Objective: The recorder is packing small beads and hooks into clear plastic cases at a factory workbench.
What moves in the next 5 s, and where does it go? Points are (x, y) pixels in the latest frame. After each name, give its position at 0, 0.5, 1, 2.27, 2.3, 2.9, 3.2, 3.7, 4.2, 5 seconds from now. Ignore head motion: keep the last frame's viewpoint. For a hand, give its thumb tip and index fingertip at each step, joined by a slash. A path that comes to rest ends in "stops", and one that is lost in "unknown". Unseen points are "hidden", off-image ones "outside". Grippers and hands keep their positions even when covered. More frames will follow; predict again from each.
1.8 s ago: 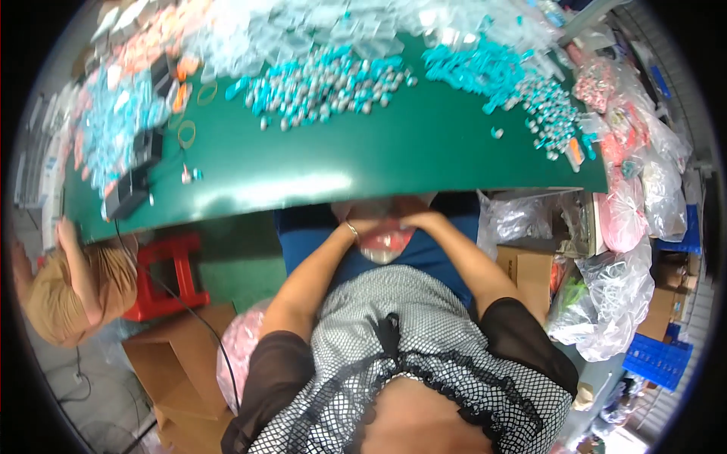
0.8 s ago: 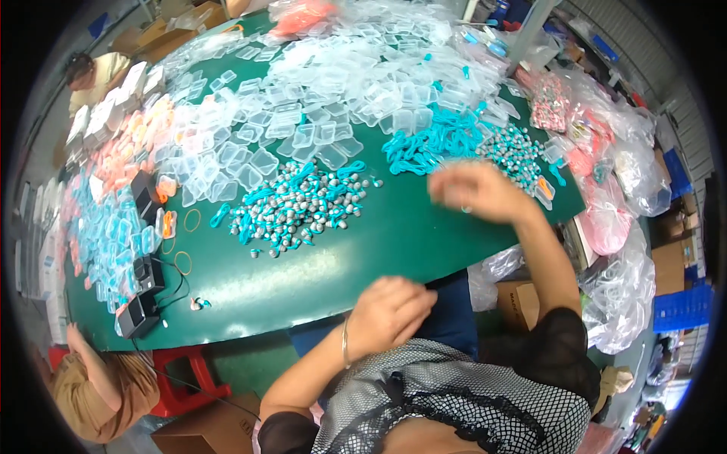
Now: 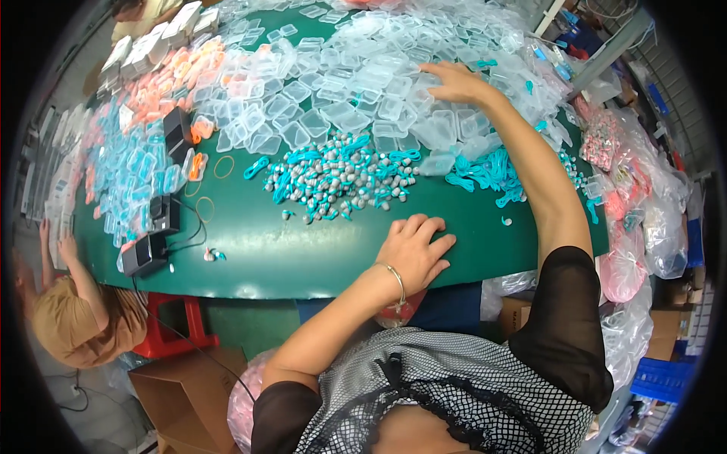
clear hinged plastic case: hidden hidden (449, 230) (442, 234) (442, 234) (443, 240) (444, 243) (445, 245) (450, 259) (407, 266)
coiled teal cord: hidden hidden hidden hidden hidden (456, 183) (447, 241) (445, 246) hidden hidden
left hand: (444, 264)/(453, 238) (421, 236)/(425, 225) (384, 198)/(376, 195) (435, 250)/(438, 244) (435, 251)/(438, 245) (436, 265)/(436, 234) (435, 264)/(436, 234) (435, 265)/(436, 234) (441, 258)/(439, 241) (376, 216)/(374, 208)
right hand: (423, 97)/(420, 68) (447, 70)/(449, 41) (444, 234)/(445, 207) (451, 251)/(454, 245) (451, 251)/(454, 245) (467, 190)/(469, 180) (463, 245)/(463, 237) (455, 222)/(451, 206) (451, 257)/(450, 240) (468, 197)/(462, 188)

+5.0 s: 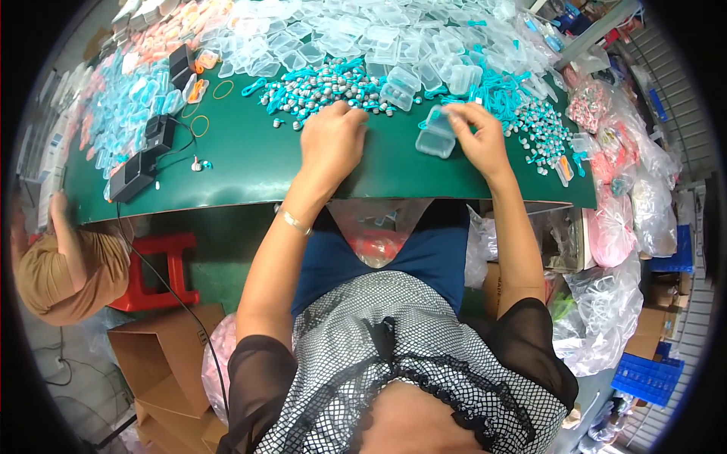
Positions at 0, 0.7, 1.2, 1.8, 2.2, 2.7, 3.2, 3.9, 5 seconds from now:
clear hinged plastic case: (389, 159) (341, 154) stops
clear hinged plastic case: (438, 132) (435, 155) (435, 155) (435, 155) (435, 155) (435, 155) (433, 154) (431, 157) (436, 168)
coiled teal cord: hidden hidden hidden hidden hidden hidden (438, 115) (440, 151) hidden
teal and grey bead: hidden hidden hidden hidden hidden (470, 161) (431, 167) (426, 172) hidden
left hand: (364, 130)/(363, 121) (376, 116)/(378, 109) (402, 144)/(404, 139) (415, 168)/(417, 162) (417, 170)/(419, 162) (422, 170)/(422, 164) (422, 172)/(421, 164) (421, 187)/(419, 155) (423, 177)/(425, 156)
right hand: (453, 117)/(447, 108) (472, 139)/(477, 131) (474, 138)/(476, 131) (513, 136)/(515, 129) (504, 135)/(506, 134) (473, 165)/(474, 158) (436, 170)/(437, 161) (453, 161)/(451, 148) (436, 177)/(435, 160)

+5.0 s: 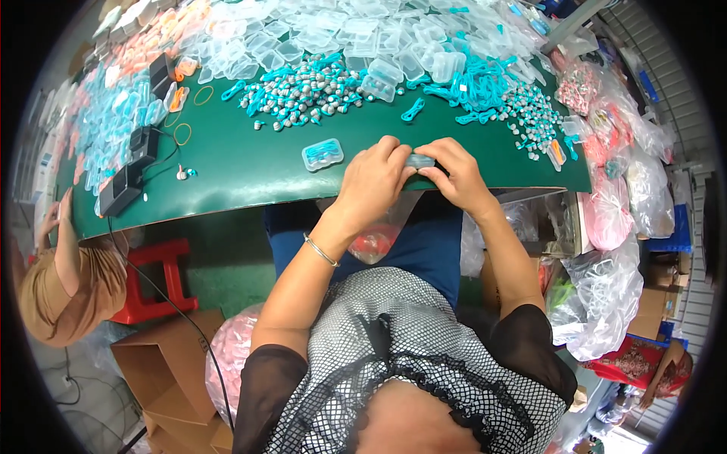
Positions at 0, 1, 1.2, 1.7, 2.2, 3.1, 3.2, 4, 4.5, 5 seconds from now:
clear hinged plastic case: (419, 161) (374, 156) stops
clear hinged plastic case: (382, 79) (432, 145) (430, 152) (430, 152) (430, 152) (430, 155) (428, 155) (422, 153) (428, 156) (428, 168)
coiled teal cord: (412, 110) (412, 110) (412, 110) (412, 110) (412, 110) (413, 117) (418, 117) (421, 161) (428, 163) (427, 168)
teal and grey bead: hidden hidden hidden hidden (467, 148) (435, 168) (435, 168) hidden hidden hidden
left hand: (410, 170)/(410, 149) (390, 100)/(391, 98) (401, 93)/(395, 86) (403, 136)/(402, 127) (414, 164)/(419, 159) (417, 179)/(419, 152) (416, 180)/(418, 153) (415, 181)/(411, 153) (418, 181)/(410, 151) (416, 183)/(410, 161)
right hand: (423, 169)/(421, 152) (438, 126)/(435, 115) (455, 133)/(455, 121) (497, 122)/(498, 116) (472, 151)/(469, 142) (423, 116)/(417, 105) (427, 120)/(424, 108) (437, 161)/(430, 152) (440, 142)/(440, 130) (446, 174)/(444, 158)

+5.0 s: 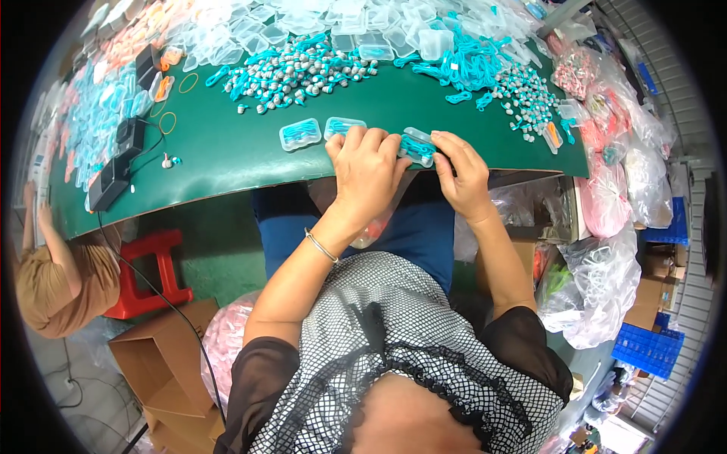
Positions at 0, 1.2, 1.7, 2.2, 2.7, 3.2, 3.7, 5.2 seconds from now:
clear hinged plastic case: (345, 129) (335, 127) (329, 131) (324, 136) stops
clear hinged plastic case: (417, 148) (388, 138) (365, 141) stops
clear hinged plastic case: hidden (435, 40) (436, 69) (457, 136) (449, 135) stops
left hand: (405, 164)/(399, 140) (383, 153)/(386, 132) (360, 151)/(358, 135) (355, 78)/(356, 75) (383, 116)/(387, 108) (415, 149)/(422, 141) (438, 150)/(443, 142) (436, 166)/(433, 134)
right hand: (437, 154)/(434, 137) (423, 82)/(423, 59) (420, 94)/(432, 57) (447, 154)/(465, 150) (492, 112)/(493, 107) (500, 109)/(503, 105) (492, 116)/(493, 113) (455, 149)/(453, 134)

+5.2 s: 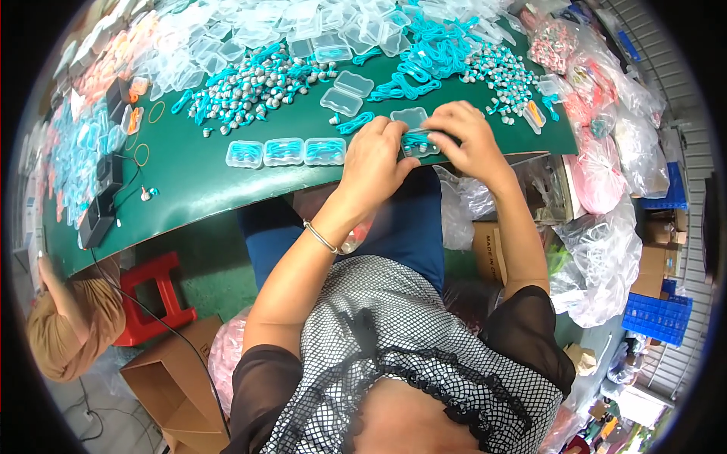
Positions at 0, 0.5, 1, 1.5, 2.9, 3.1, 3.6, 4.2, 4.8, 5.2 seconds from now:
clear hinged plastic case: (325, 151) (325, 151) (325, 151) (288, 138) (268, 158) stops
clear hinged plastic case: (415, 132) (421, 143) (381, 147) (320, 150) stops
clear hinged plastic case: (346, 93) (346, 93) (346, 93) (366, 82) hidden (403, 121) (403, 121) (401, 125) (400, 125) (410, 143)
teal and grey bead: (334, 119) (334, 119) (334, 119) (334, 119) (342, 112) (381, 118) hidden hidden hidden hidden
teal and grey bead: hidden hidden hidden (480, 115) (480, 115) (480, 115) (473, 113) (411, 138) (411, 138) hidden
left hand: (412, 163)/(404, 129) (415, 159)/(411, 123) (379, 161)/(369, 144) (292, 153)/(280, 130) (332, 125)/(324, 115) (381, 120)/(377, 117) (401, 138)/(399, 134) (404, 156)/(401, 133) (397, 167)/(394, 133) (395, 170)/(393, 138)
right hand: (429, 142)/(425, 127) (430, 142)/(431, 124) (391, 136)/(384, 117) (367, 82)/(364, 57) (345, 122)/(350, 114) (389, 139)/(390, 124) (471, 116)/(472, 112) (405, 117)/(401, 109) (399, 107)/(400, 98) (365, 124)/(361, 114)

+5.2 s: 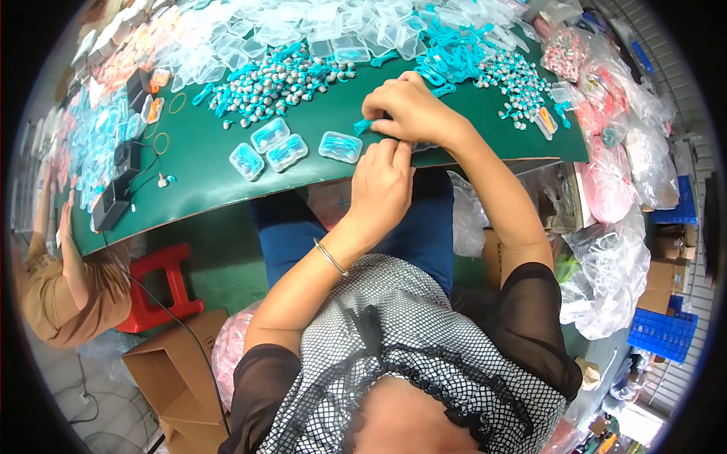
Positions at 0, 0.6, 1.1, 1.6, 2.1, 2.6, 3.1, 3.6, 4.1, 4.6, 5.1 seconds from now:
clear hinged plastic case: (421, 144) (412, 125) (416, 132) (417, 142) (405, 144) (373, 146) stops
clear hinged plastic case: hidden hidden hidden hidden hidden (389, 40) (407, 63) (450, 53) (435, 128) (438, 124) (441, 126)
coiled teal cord: (363, 125) (417, 138) (416, 138) (416, 140) hidden hidden hidden hidden hidden hidden hidden
left hand: (406, 170)/(406, 138) (412, 155)/(403, 121) (410, 156)/(399, 128) (409, 160)/(400, 133) (398, 159)/(391, 146) (376, 162)/(375, 145) (347, 76)/(341, 72) (375, 89)/(375, 80) (417, 139)/(414, 132) (428, 144)/(428, 137) (438, 149)/(435, 136)
right hand: (379, 124)/(375, 114) (422, 131)/(418, 123) (428, 122)/(430, 106) (427, 158)/(433, 140) (416, 154)/(412, 137) (390, 50)/(385, 22) (426, 86)/(427, 67) (452, 43)/(454, 33) (477, 119)/(481, 120) (464, 129)/(464, 123) (462, 130)/(454, 127)

